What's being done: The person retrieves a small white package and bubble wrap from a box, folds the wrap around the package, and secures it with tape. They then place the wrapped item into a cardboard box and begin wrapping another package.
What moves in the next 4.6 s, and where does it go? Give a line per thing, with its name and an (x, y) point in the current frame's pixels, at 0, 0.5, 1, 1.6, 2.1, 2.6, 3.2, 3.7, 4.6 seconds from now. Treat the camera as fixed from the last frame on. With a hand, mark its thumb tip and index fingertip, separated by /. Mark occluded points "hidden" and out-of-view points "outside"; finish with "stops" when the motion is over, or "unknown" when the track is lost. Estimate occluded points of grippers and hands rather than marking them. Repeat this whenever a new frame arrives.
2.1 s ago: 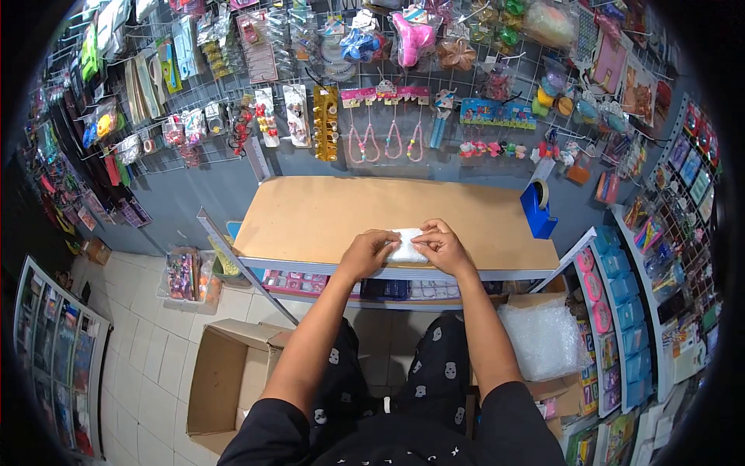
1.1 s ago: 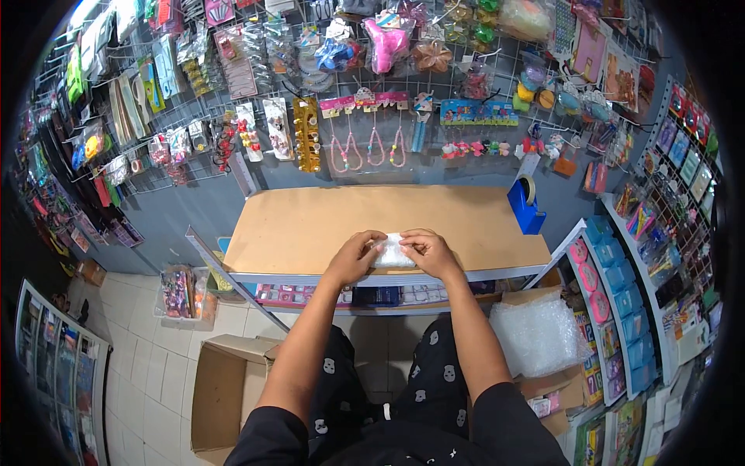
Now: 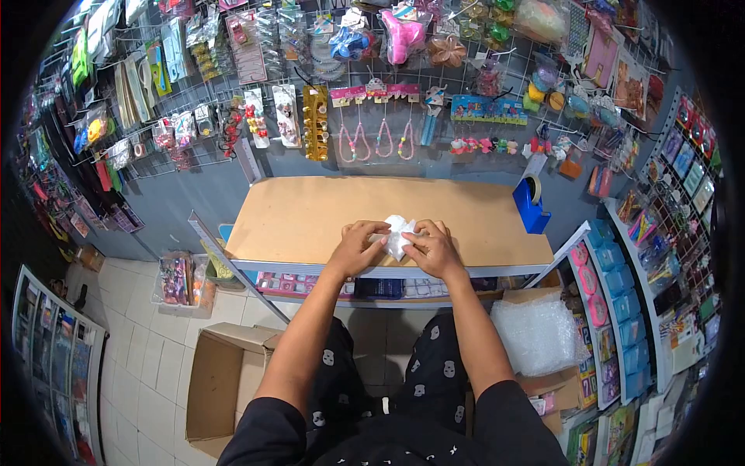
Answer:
left hand: (384, 242)/(386, 226) (381, 246)/(388, 235) (389, 248)/(388, 241) (389, 245)/(384, 215) (389, 241)/(390, 231) stops
right hand: (404, 251)/(403, 238) (408, 253)/(401, 234) (411, 244)/(408, 237) (406, 245)/(407, 237) (407, 244)/(408, 237) (467, 292)/(469, 290) (548, 213)/(548, 212) (544, 209)/(546, 214) (543, 208)/(546, 212)

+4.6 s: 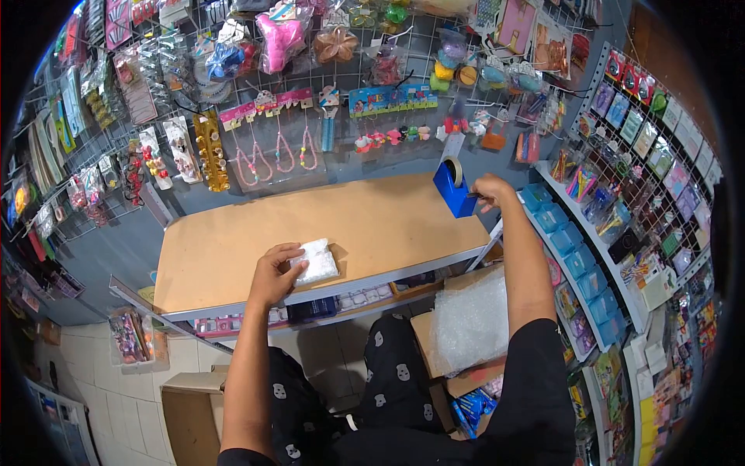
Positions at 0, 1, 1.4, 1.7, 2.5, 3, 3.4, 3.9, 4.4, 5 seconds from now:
strip of clear tape: hidden hidden hidden hidden (469, 195) (468, 195) (470, 195) (452, 219) (380, 254) (320, 261)
right hand: (469, 189)/(473, 192) (470, 200)/(471, 202) (474, 195)/(472, 202) (469, 196)/(468, 201) (469, 197)/(468, 202) (470, 198)/(469, 203) (471, 199)/(471, 202) (453, 220)/(449, 218) (384, 256)/(379, 246) (332, 263)/(335, 231)

